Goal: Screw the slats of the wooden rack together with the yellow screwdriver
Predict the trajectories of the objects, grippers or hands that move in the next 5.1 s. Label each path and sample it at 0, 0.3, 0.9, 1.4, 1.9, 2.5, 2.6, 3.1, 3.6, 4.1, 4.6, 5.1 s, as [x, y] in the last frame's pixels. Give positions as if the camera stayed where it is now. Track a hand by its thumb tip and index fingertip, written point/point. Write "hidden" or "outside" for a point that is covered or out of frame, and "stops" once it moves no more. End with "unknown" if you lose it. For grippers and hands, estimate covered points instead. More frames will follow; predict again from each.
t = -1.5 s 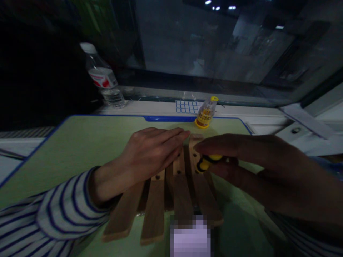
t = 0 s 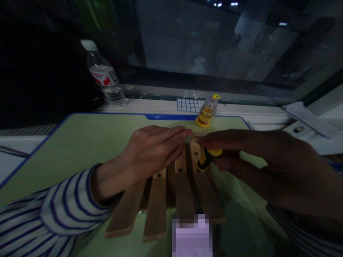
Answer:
yellow and black screwdriver: [207, 157] [210, 154] [212, 156] [208, 155] [210, 156] [213, 153] [214, 154] [210, 150] [211, 153] [211, 154] [213, 157] [214, 156]
left hand: [183, 146]/[189, 133] [183, 147]/[189, 134] [183, 147]/[190, 134] [183, 147]/[189, 134] [184, 147]/[190, 134] [182, 147]/[189, 135] [184, 148]/[190, 134] [211, 170]/[211, 162] [205, 169]/[206, 171] [208, 173]/[207, 164] [205, 170]/[208, 169] [203, 168]/[207, 170]
right hand: [222, 163]/[201, 149] [223, 157]/[209, 148] [217, 165]/[214, 156] [217, 163]/[200, 145] [222, 159]/[206, 154] [219, 159]/[220, 153] [218, 159]/[219, 152] [212, 159]/[209, 146] [216, 161]/[206, 155] [210, 164]/[206, 153] [227, 161]/[206, 152] [220, 160]/[213, 154]

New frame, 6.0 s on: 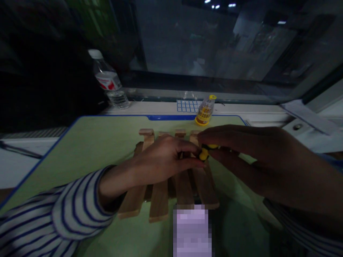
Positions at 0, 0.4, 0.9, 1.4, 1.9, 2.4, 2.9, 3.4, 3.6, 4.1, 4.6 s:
yellow and black screwdriver: [206, 151] [206, 151] [206, 150] [207, 151] [205, 151] [204, 150] [203, 148] [203, 147] [203, 147] [200, 145] [201, 144]
left hand: [202, 165]/[202, 163] [199, 164]/[201, 167] [199, 162]/[200, 167] [200, 163]/[202, 164] [188, 142]/[195, 135] [177, 138]/[185, 131] stops
right hand: [218, 158]/[196, 144] [218, 157]/[205, 152] [214, 154]/[204, 147] [216, 158]/[199, 144] [218, 155]/[195, 145] [215, 151]/[198, 143] [212, 155]/[196, 142] [220, 151]/[197, 135] [219, 148]/[197, 135] [211, 152]/[190, 135] [207, 152]/[192, 138]

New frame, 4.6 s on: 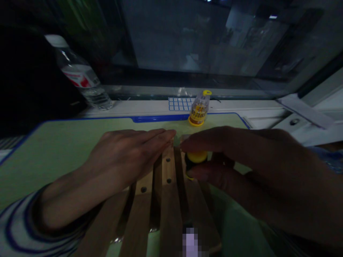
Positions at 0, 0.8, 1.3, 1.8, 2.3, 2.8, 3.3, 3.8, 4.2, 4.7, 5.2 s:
yellow and black screwdriver: [193, 163] [202, 161] [197, 169] [203, 163] [195, 166] [198, 169] [198, 165] [195, 174] [198, 168] [193, 168] [194, 165]
right hand: [203, 180]/[179, 153] [206, 171]/[194, 151] [221, 171]/[191, 149] [207, 174]/[202, 162] [214, 175]/[180, 151] [210, 183]/[195, 176] [201, 178]/[186, 158] [217, 183]/[183, 159] [205, 179]/[188, 163] [200, 180]/[182, 164] [210, 177]/[180, 155]

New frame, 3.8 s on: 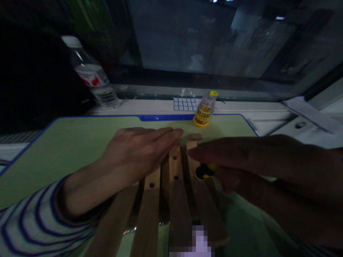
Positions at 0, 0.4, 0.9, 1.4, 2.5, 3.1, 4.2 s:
yellow and black screwdriver: [206, 170] [209, 165] [205, 164] [206, 162] [208, 162] [207, 163] [211, 160]
right hand: [227, 179]/[196, 156] [215, 175]/[200, 159] [212, 175]/[194, 160] [221, 173]/[193, 152] [206, 179]/[200, 160] [221, 176]/[193, 151] [210, 172]/[209, 156]

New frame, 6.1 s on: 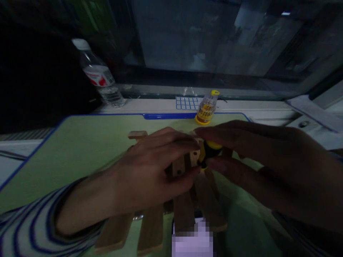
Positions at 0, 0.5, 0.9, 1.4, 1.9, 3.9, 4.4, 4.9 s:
yellow and black screwdriver: [207, 153] [208, 158] [208, 157] [210, 160] [211, 153] hidden hidden [211, 156]
left hand: [194, 166]/[200, 149] [200, 170]/[202, 171] [201, 174]/[205, 168] [201, 172]/[202, 174] [204, 173]/[204, 169] [179, 143]/[182, 132] [177, 149]/[186, 136] [178, 142]/[181, 132]
right hand: [220, 166]/[197, 145] [226, 162]/[193, 146] [220, 162]/[204, 158] [226, 163]/[176, 162] [211, 160]/[198, 152] unknown

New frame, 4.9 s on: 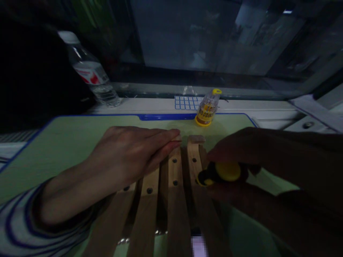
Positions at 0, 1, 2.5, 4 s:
yellow and black screwdriver: [215, 173] [217, 155] [216, 161] [212, 164]
left hand: [174, 149]/[179, 136] [203, 182]/[200, 171] [206, 179]/[205, 173] [208, 181]/[203, 174]
right hand: [222, 190]/[212, 177] [206, 176]/[213, 154] [220, 176]/[216, 158] [221, 189]/[204, 162]

